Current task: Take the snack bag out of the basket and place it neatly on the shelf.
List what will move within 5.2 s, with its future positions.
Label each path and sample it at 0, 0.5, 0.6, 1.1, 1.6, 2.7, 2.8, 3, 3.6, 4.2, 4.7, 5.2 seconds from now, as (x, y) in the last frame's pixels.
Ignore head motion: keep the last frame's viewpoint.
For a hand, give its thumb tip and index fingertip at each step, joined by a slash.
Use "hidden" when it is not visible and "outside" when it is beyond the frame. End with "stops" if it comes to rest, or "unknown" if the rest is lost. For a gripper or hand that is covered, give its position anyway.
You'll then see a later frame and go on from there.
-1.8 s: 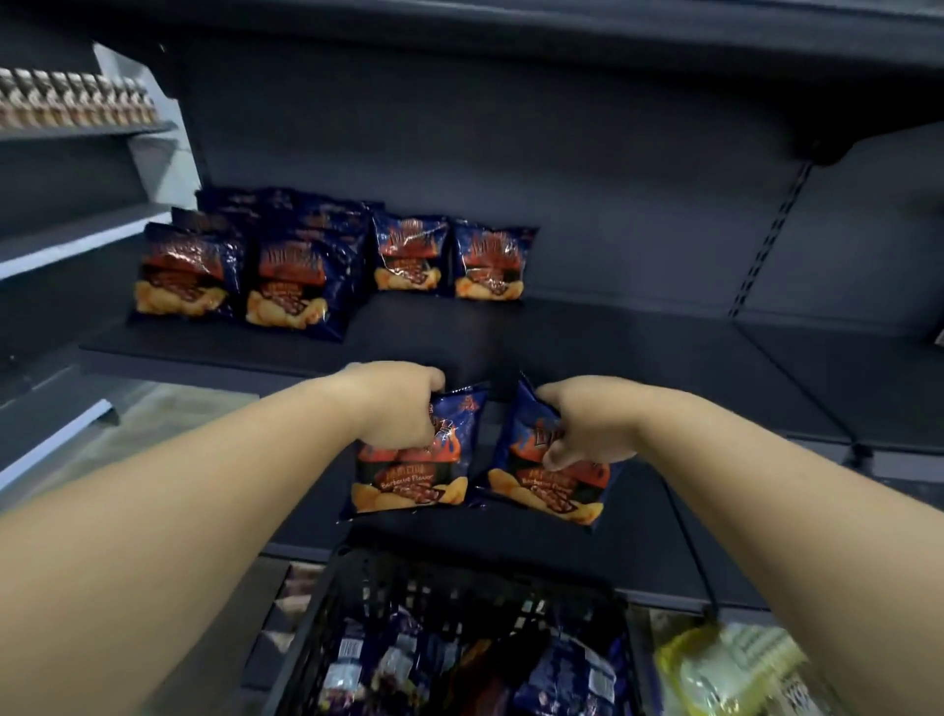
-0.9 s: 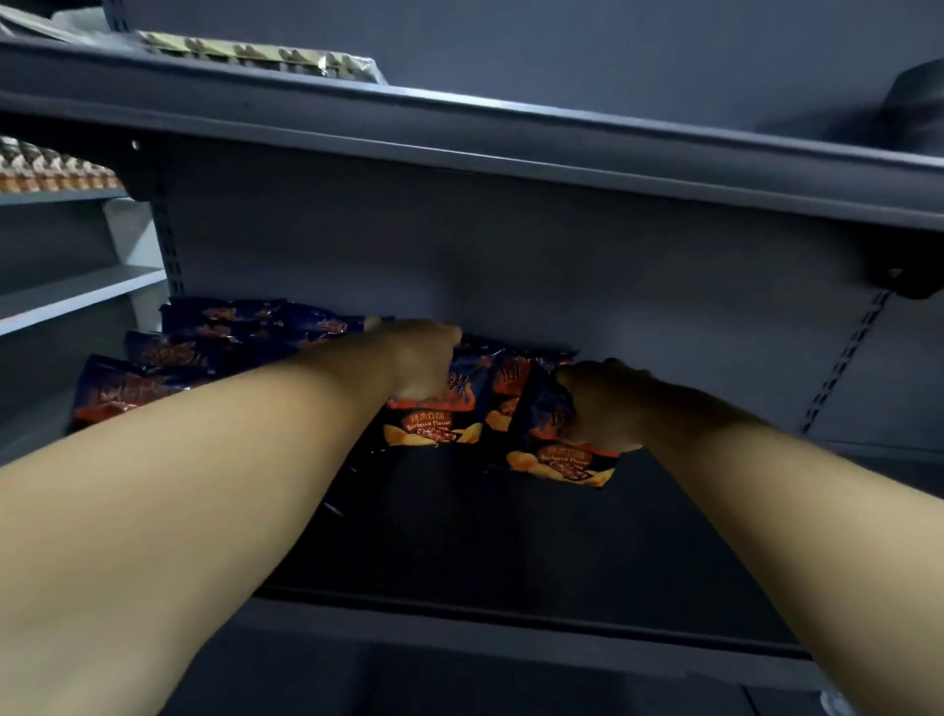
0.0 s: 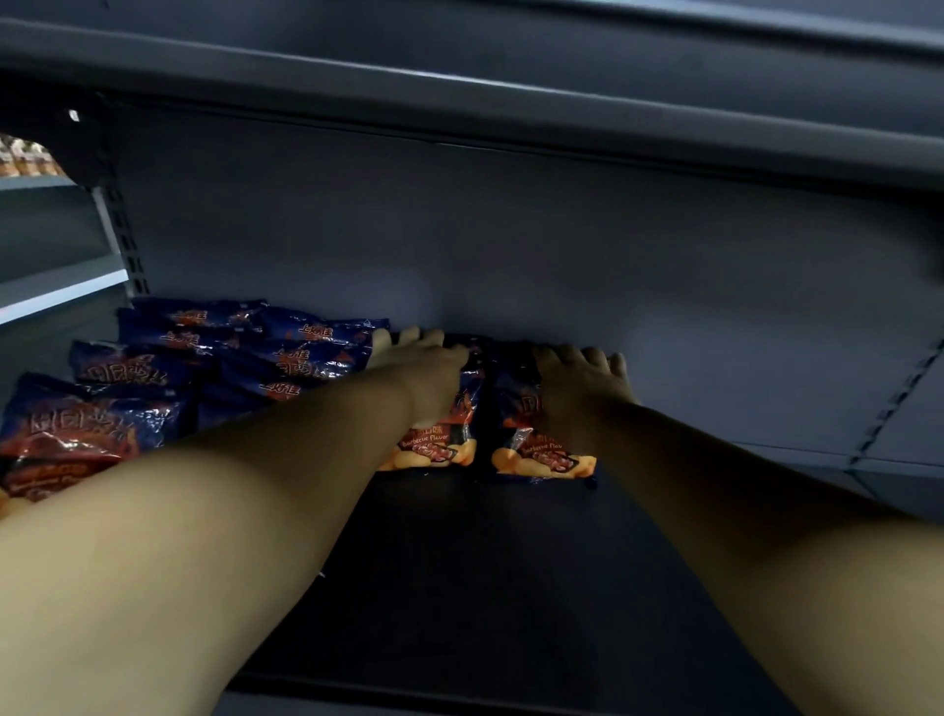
blue chip bag: (438, 419) (440, 420) (445, 423) (427, 375) stops
blue chip bag: (541, 428) (542, 431) (539, 432) (558, 409) stops
left hand: (426, 392)/(462, 349) (475, 404)/(477, 351) (488, 415)/(485, 362) (627, 574)/(605, 488) outside outside outside outside outside outside outside outside
right hand: (523, 399)/(530, 338) (526, 414)/(544, 333) (526, 424)/(552, 338) (678, 562)/(682, 487) outside outside outside outside outside outside outside outside

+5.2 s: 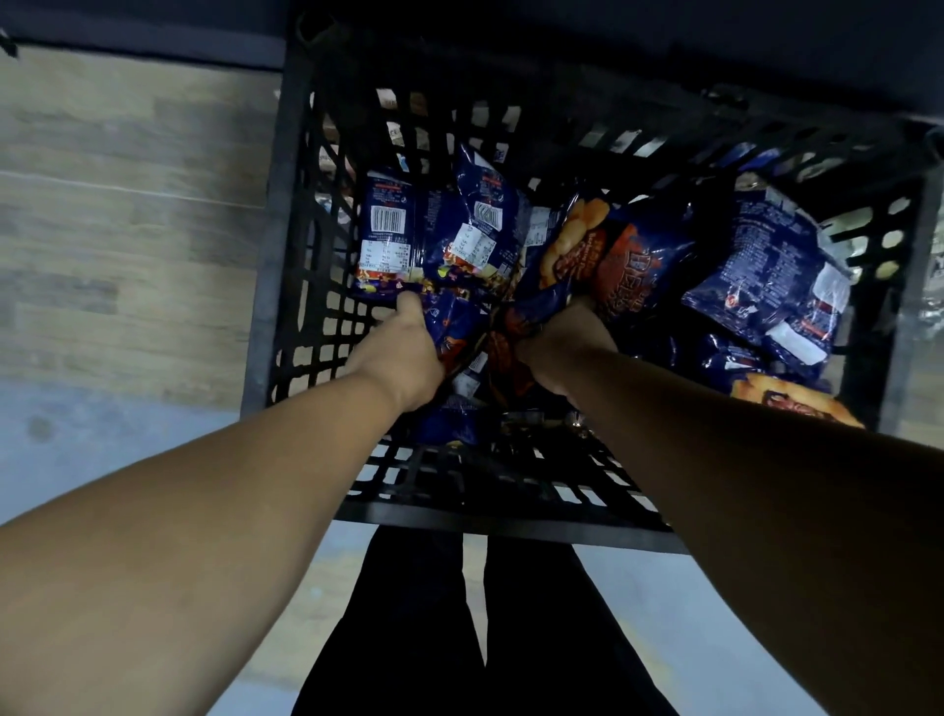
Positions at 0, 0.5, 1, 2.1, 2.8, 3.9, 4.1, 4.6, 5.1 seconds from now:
blue chip bag: (447, 332) (454, 249) outside hidden hidden hidden hidden hidden hidden
blue chip bag: (519, 347) (588, 233) outside hidden hidden hidden hidden hidden hidden
left hand: (433, 358)/(419, 315) (434, 256)/(414, 202) unknown
right hand: (516, 339)/(558, 317) (616, 239)/(619, 159) unknown

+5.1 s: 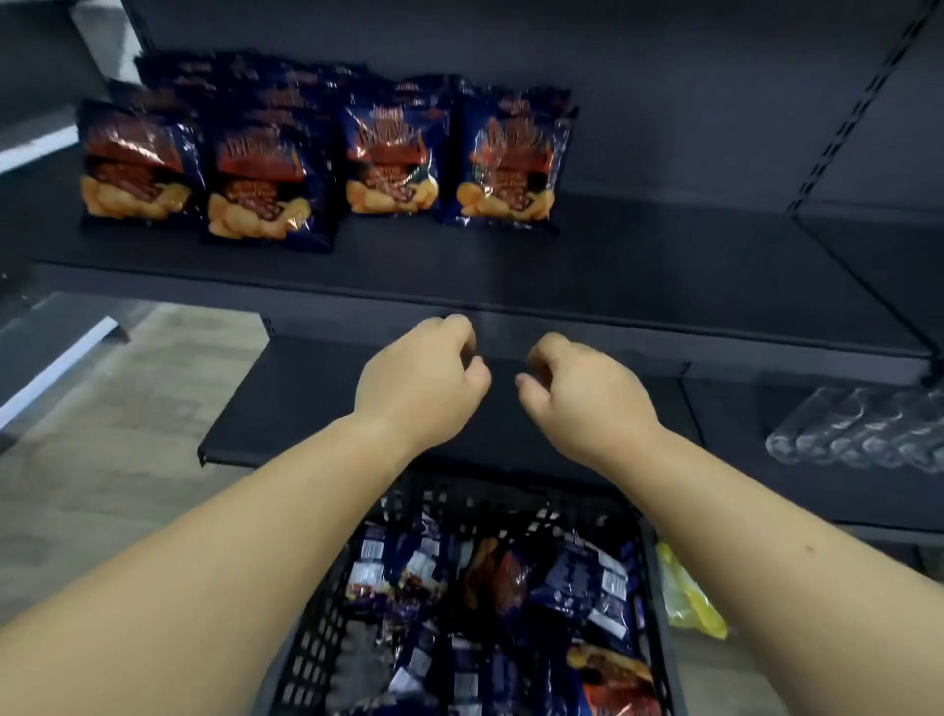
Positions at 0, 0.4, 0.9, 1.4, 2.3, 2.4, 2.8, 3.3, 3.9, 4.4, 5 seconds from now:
blue chip bag: (423, 558) (423, 558) (423, 558) (429, 543) (441, 552) (438, 550) (425, 562) (408, 574) (411, 599) (412, 614) (396, 600)
blue chip bag: (499, 576) (499, 576) (499, 576) (495, 555) (488, 563) (487, 561) (495, 574) (486, 586) (490, 566) (489, 564) (467, 560)
left hand: (480, 347)/(471, 345) (441, 476)/(435, 462) (414, 564)/(404, 540) (433, 569)/(425, 520) (427, 552)/(435, 532) (425, 551)/(432, 530) (420, 571)/(425, 539) (412, 570)/(406, 554) (394, 588)/(384, 585) (420, 618)/(428, 586) (394, 593)/(404, 568)
right hand: (518, 364)/(531, 357) (493, 485)/(504, 473) (458, 573)/(475, 552) (453, 570)/(462, 562) (480, 552)/(484, 546) (489, 554)/(495, 534) (495, 607)/(514, 547) (495, 608)/(494, 555) (500, 574)/(519, 544) (509, 567)/(510, 532) (467, 563)/(486, 516)

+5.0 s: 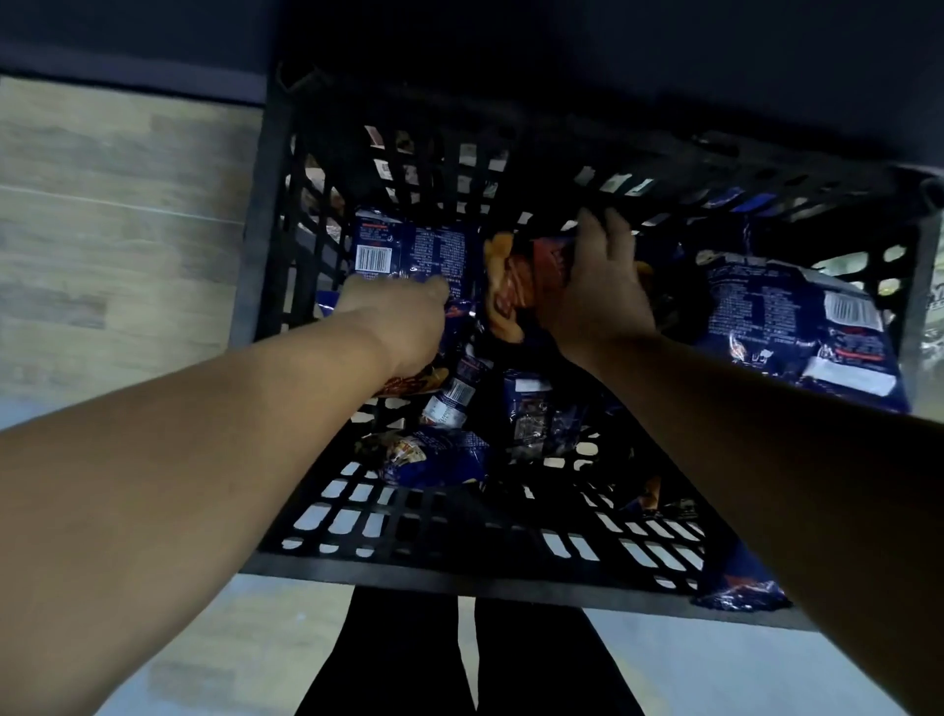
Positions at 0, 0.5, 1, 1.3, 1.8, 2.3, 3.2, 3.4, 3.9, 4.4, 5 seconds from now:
blue chip bag: (420, 347) (423, 339) (438, 313) (430, 242) outside hidden hidden hidden hidden hidden hidden
blue chip bag: (534, 281) (529, 268) (554, 266) (610, 209) outside hidden hidden hidden hidden hidden hidden
left hand: (417, 325)/(430, 288) (426, 321)/(429, 284) (451, 282)/(462, 237) (477, 179)/(466, 74) unknown
right hand: (538, 288)/(577, 207) (515, 281)/(575, 267) (590, 292)/(598, 235) (695, 218)/(680, 108) unknown

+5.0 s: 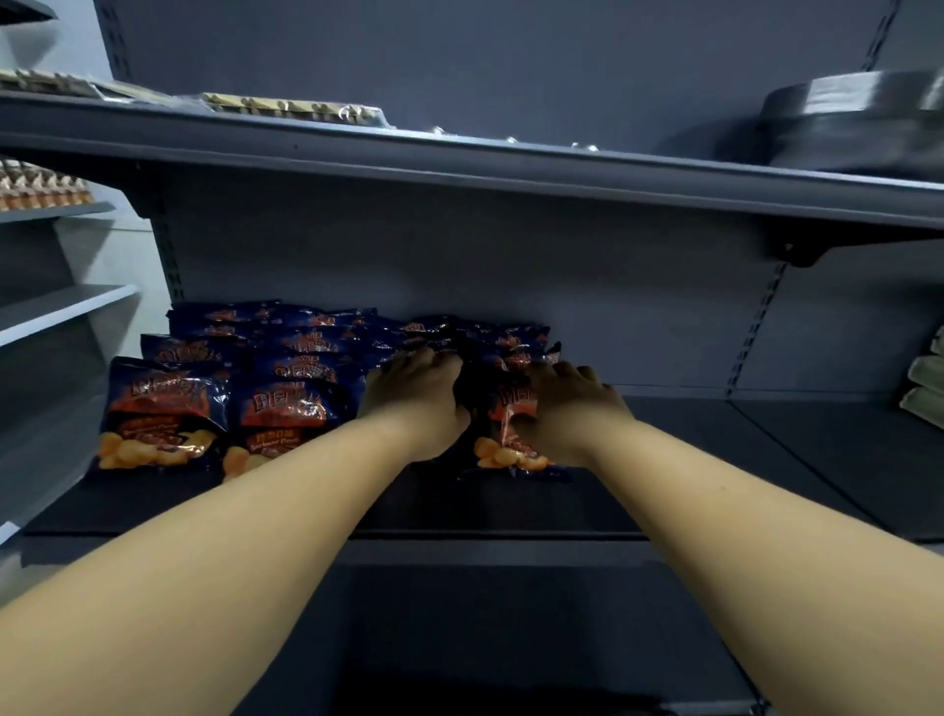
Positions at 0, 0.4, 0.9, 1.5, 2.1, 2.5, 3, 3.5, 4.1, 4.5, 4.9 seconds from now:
blue chip bag: (406, 406) (394, 423) stops
left hand: (470, 396)/(459, 353) (501, 437)/(487, 396) (558, 514)/(539, 497) outside/(593, 703) outside outside outside outside outside outside outside
right hand: (508, 413)/(526, 357) (523, 451)/(548, 399) (590, 510)/(600, 500) (662, 711)/(668, 702) outside outside outside outside/(626, 712) outside/(639, 709) outside/(638, 710) outside

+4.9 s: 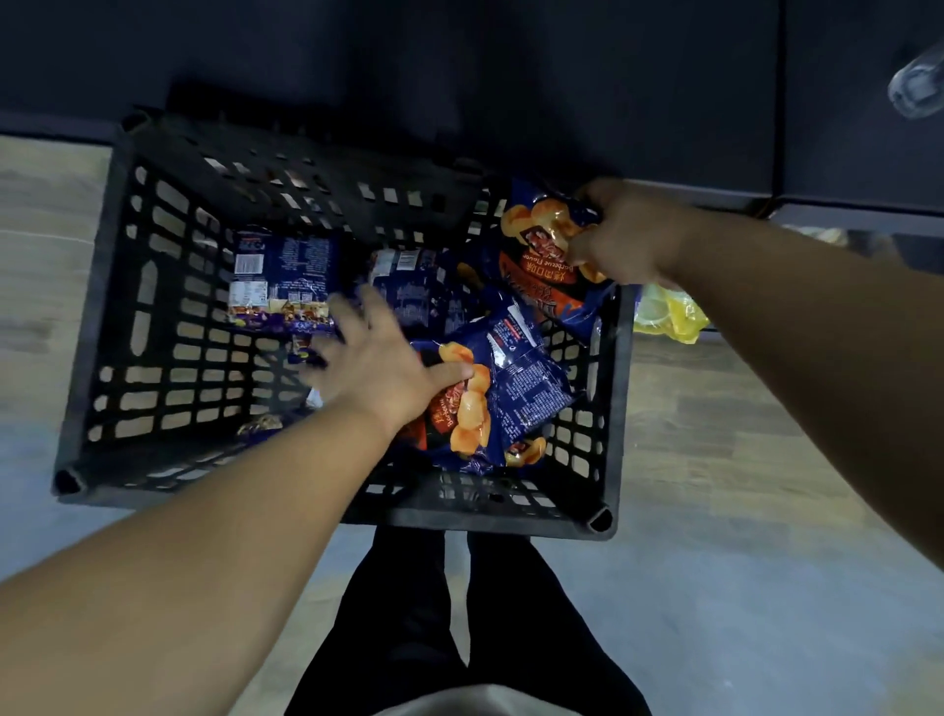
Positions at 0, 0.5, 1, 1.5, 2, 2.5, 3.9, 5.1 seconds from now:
blue chip bag: (438, 402) (421, 377) (437, 383) (382, 376) (375, 375) (368, 377) (350, 190) hidden
blue chip bag: (550, 258) (545, 249) (547, 250) (501, 329) (496, 358) (511, 360) (639, 211) hidden
left hand: (474, 369)/(371, 285) (461, 383)/(429, 239) (449, 381)/(439, 289) (399, 367)/(392, 281) (403, 372)/(406, 282) (391, 363)/(377, 275) (418, 186)/(402, 58) unknown
right hand: (562, 248)/(571, 191) (556, 236)/(570, 185) (561, 230)/(579, 192) (527, 341)/(543, 344) (516, 385)/(474, 261) (504, 396)/(539, 287) (567, 240)/(634, 81) unknown

